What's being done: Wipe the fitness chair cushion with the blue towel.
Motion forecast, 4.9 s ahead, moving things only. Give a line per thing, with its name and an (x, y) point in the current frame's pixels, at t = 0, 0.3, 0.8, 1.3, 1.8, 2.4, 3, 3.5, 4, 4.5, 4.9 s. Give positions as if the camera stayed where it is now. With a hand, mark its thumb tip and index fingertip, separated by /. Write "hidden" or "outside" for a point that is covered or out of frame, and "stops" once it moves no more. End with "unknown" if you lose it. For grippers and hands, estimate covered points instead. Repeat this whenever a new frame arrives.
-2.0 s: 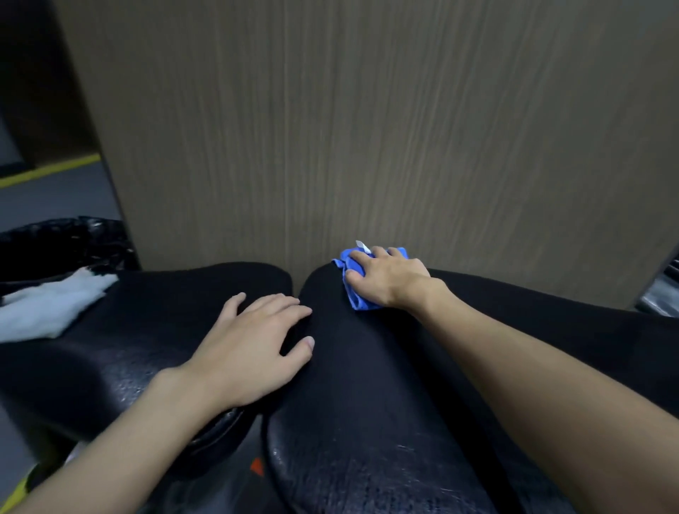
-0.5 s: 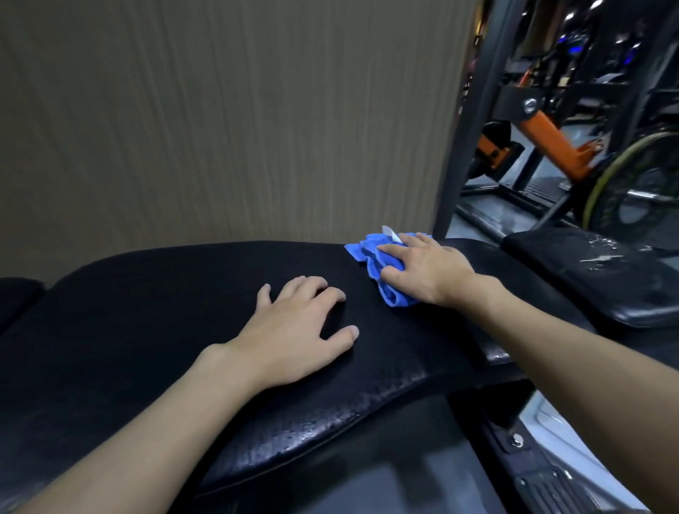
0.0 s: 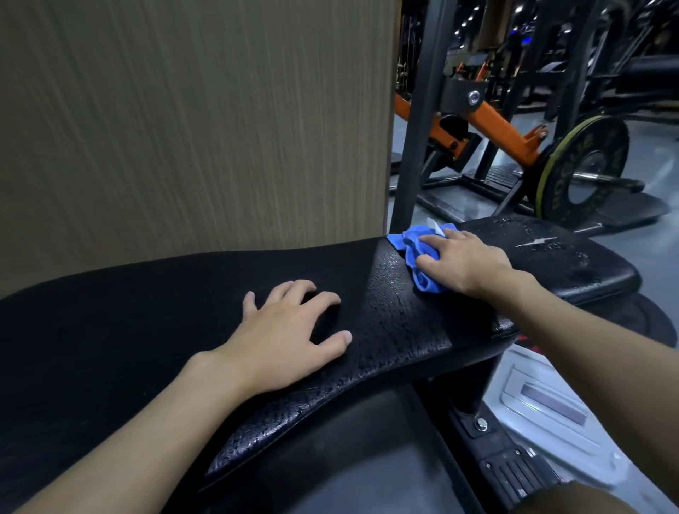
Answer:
blue towel: (424, 254) (440, 272) (324, 288) (85, 328) outside (206, 336) (456, 289) (376, 332) (194, 406) outside outside
left hand: (349, 329)/(341, 296) (340, 332)/(335, 296) (159, 385)/(168, 341) outside outside (91, 444)/(102, 380) (299, 380)/(305, 336) (225, 398)/(242, 357) outside/(27, 424) outside outside
right hand: (423, 255)/(422, 245) (417, 273)/(429, 260) (294, 297)/(310, 287) (32, 354)/(71, 331) outside (198, 346)/(194, 312) (454, 295)/(445, 270) (348, 354)/(351, 316) (126, 512)/(168, 385) outside outside

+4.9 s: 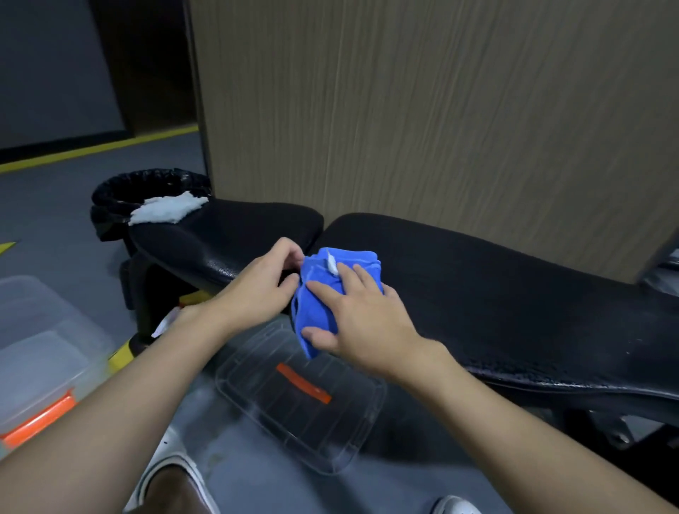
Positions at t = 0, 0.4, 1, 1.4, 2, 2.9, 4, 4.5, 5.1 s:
blue towel: (335, 294) (416, 330) (541, 359) outside outside outside (503, 253) (388, 224) (347, 231)
left hand: (293, 277)/(303, 265) (345, 293)/(365, 290) (457, 311)/(477, 314) (615, 351)/(623, 354) (652, 350)/(648, 340) (587, 276)/(582, 278) (419, 232)/(419, 231) (331, 222)/(334, 220) (307, 216)/(306, 221)
right hand: (305, 328)/(309, 278) (394, 396)/(403, 333) (518, 413)/(538, 350) (668, 425)/outside outside outside (485, 238)/(494, 232) (371, 214)/(378, 203) (312, 238)/(312, 234)

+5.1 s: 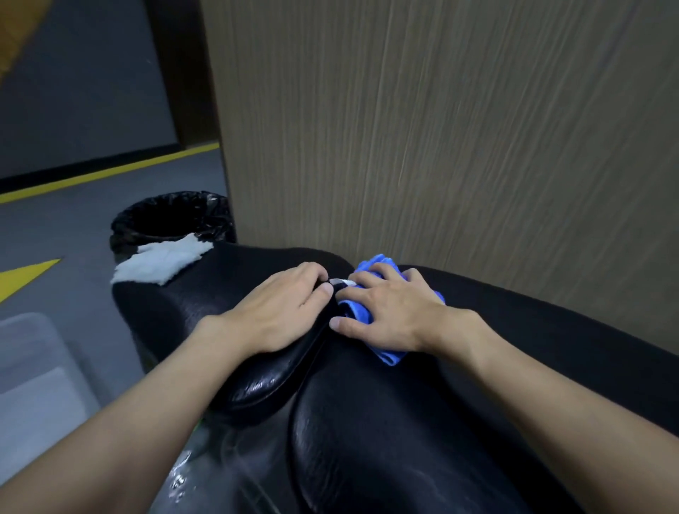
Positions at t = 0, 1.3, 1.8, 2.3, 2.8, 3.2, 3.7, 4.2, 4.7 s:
blue towel: (384, 305) outside outside outside outside hidden outside hidden outside
left hand: (328, 284)/(327, 285) outside outside outside outside outside outside outside outside
right hand: (332, 319)/(335, 301) outside outside outside outside unknown

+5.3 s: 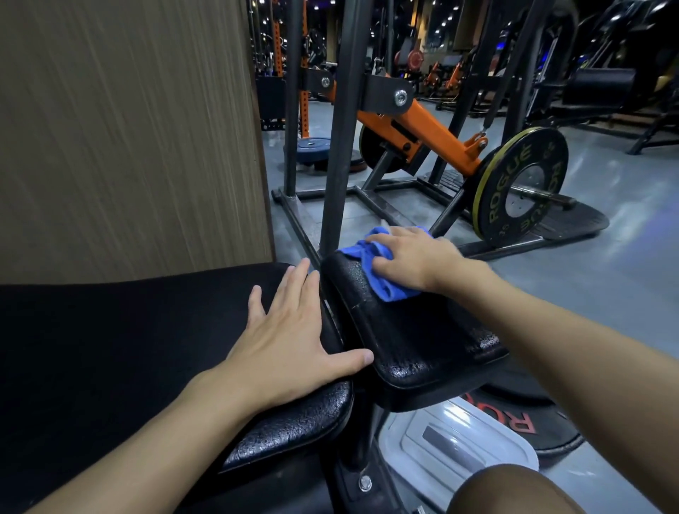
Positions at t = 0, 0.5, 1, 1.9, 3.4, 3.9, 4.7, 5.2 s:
blue towel: (384, 263) (374, 301) (451, 301) (472, 323) (364, 304) (429, 353) (282, 299) outside
left hand: (372, 352)/(316, 264) (336, 312)/(315, 258) (339, 308)/(329, 269) (340, 313)/(345, 286) (286, 287)/(293, 256) (331, 337)/(356, 305) (253, 259)/(262, 258) outside
right hand: (376, 257)/(368, 235) (350, 310)/(339, 275) (442, 303)/(432, 279) (483, 329)/(481, 295) (337, 311)/(312, 285) (418, 393)/(418, 348) (267, 288)/(275, 190) outside

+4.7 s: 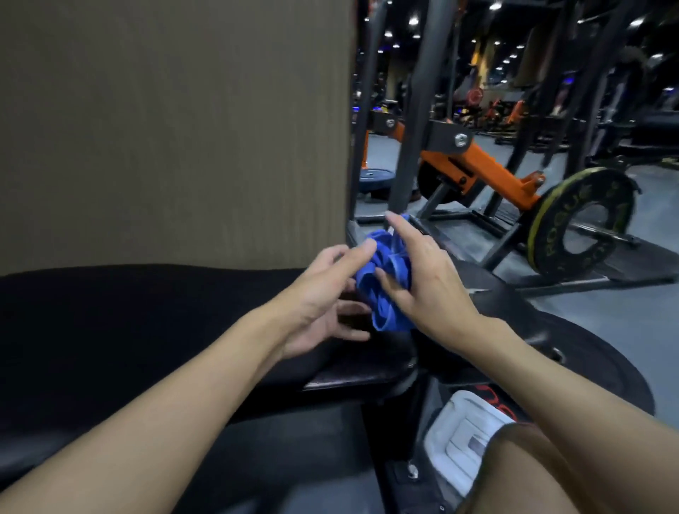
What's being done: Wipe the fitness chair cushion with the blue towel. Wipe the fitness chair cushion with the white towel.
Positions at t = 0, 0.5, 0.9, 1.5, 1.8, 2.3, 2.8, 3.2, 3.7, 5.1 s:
blue towel: (386, 279) (74, 265) outside outside outside outside outside outside outside outside
left hand: (381, 248)/(372, 254) (56, 251)/(11, 196) outside outside outside outside outside outside outside outside
right hand: (376, 272)/(388, 211) (44, 270)/(124, 174) outside outside outside outside outside outside outside outside

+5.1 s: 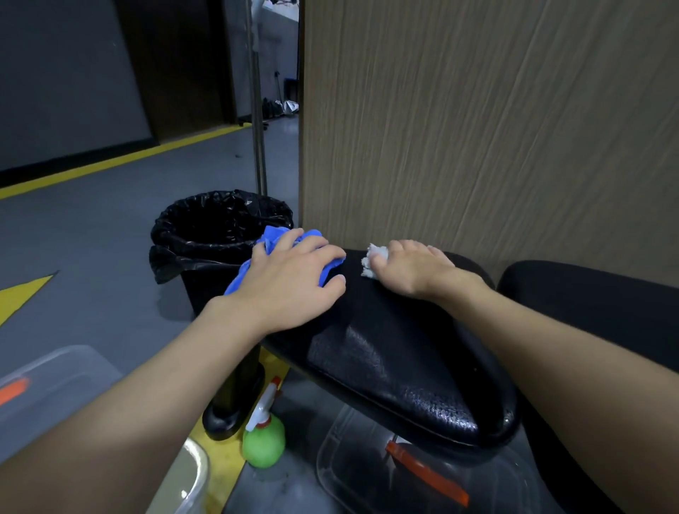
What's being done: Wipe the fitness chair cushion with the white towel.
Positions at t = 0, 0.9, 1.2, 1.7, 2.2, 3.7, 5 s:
blue towel: (284, 262) (283, 263) (282, 264) (282, 262) (281, 262) (302, 262) (305, 271)
white towel: (380, 262) (406, 262) (411, 295) (422, 306) (441, 306) (440, 272) (340, 336)
left hand: (342, 271)/(347, 250) (358, 289)/(360, 270) (361, 290)/(360, 271) (358, 291)/(358, 270) (358, 290)/(358, 271) (318, 260)/(321, 244) (302, 255)/(315, 247)
right hand: (375, 255)/(392, 253) (401, 253)/(416, 255) (399, 288)/(415, 262) (413, 296)/(430, 266) (433, 300)/(454, 282) (431, 269)/(449, 273) (330, 344)/(348, 291)

